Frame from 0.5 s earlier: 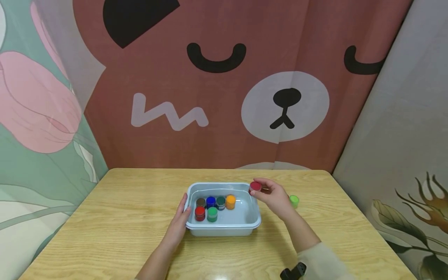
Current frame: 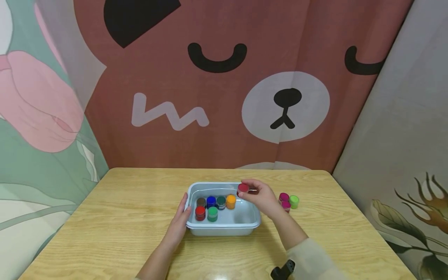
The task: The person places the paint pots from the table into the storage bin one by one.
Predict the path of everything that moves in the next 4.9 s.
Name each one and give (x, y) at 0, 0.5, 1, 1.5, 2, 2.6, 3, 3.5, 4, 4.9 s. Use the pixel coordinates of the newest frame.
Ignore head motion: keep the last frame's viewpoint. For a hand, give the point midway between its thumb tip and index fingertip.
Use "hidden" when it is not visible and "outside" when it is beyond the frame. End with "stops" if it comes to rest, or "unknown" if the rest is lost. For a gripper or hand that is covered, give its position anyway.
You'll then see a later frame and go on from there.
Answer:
dark red paint pot: (243, 190) (231, 194) (226, 202) (224, 206) (223, 208) stops
right hand: (242, 188) (230, 194) (224, 203) (223, 207) (222, 210) (222, 211) (222, 210) (226, 201) (239, 190) (275, 186)

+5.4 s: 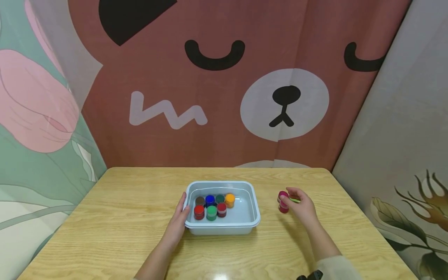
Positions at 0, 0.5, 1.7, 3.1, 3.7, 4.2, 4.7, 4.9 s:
magenta paint pot: (283, 207) (283, 207) (285, 204) (265, 188) (248, 187) (236, 191) (232, 196) (232, 199)
right hand: (286, 193) (287, 199) (286, 204) (267, 187) (249, 186) (236, 190) (231, 196) (230, 200)

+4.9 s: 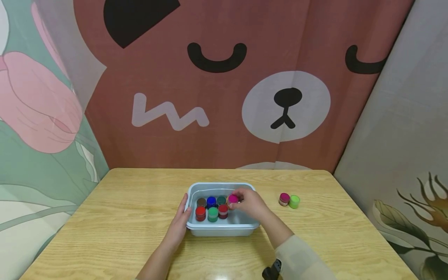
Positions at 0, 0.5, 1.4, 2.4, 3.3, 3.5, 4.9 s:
magenta paint pot: (233, 201) (233, 202) (232, 204) (232, 207) (231, 208) stops
right hand: (232, 201) (231, 205) (232, 207) (232, 211) (230, 211) (229, 210) (263, 189)

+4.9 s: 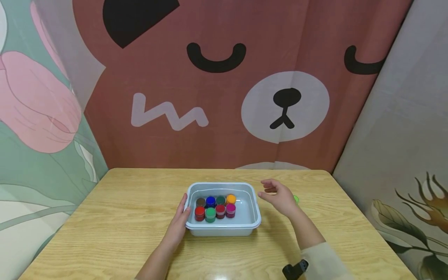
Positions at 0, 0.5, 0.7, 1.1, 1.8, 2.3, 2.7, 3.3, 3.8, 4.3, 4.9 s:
lime green paint pot: (297, 200) (297, 200) (297, 200) (297, 200) (294, 200) (295, 200) (297, 198) (285, 188) (267, 184) (250, 187) (231, 197)
right hand: (262, 188) (281, 188) (289, 190) (295, 193) (295, 197) (296, 197) (298, 194) (286, 184) (268, 181) (250, 185) (231, 196)

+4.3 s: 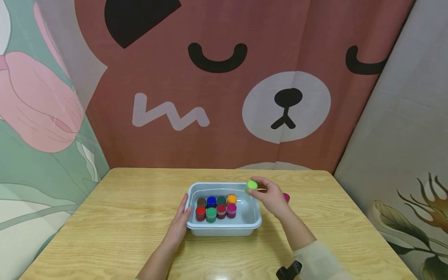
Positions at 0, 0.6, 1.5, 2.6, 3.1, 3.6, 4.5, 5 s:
lime green paint pot: (251, 187) (232, 197) (221, 210) (220, 214) (219, 215) (219, 215) (220, 219) (221, 220)
right hand: (251, 185) (231, 196) (220, 211) (218, 216) (218, 217) (218, 216) (219, 216) (219, 212)

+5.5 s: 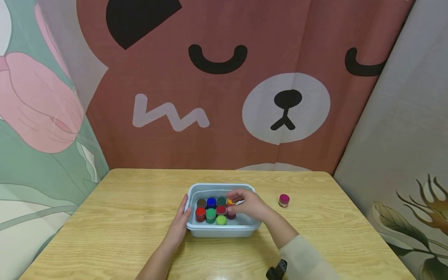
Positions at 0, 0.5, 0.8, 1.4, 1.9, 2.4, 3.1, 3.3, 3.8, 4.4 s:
magenta paint pot: (283, 201) (283, 201) (283, 201) (283, 201) (283, 201) (283, 201) (284, 200) (284, 200) (283, 196) (274, 187)
right hand: (229, 203) (246, 194) (256, 190) (277, 188) (285, 191) (286, 195) (285, 198) (285, 198) (283, 193) (273, 185)

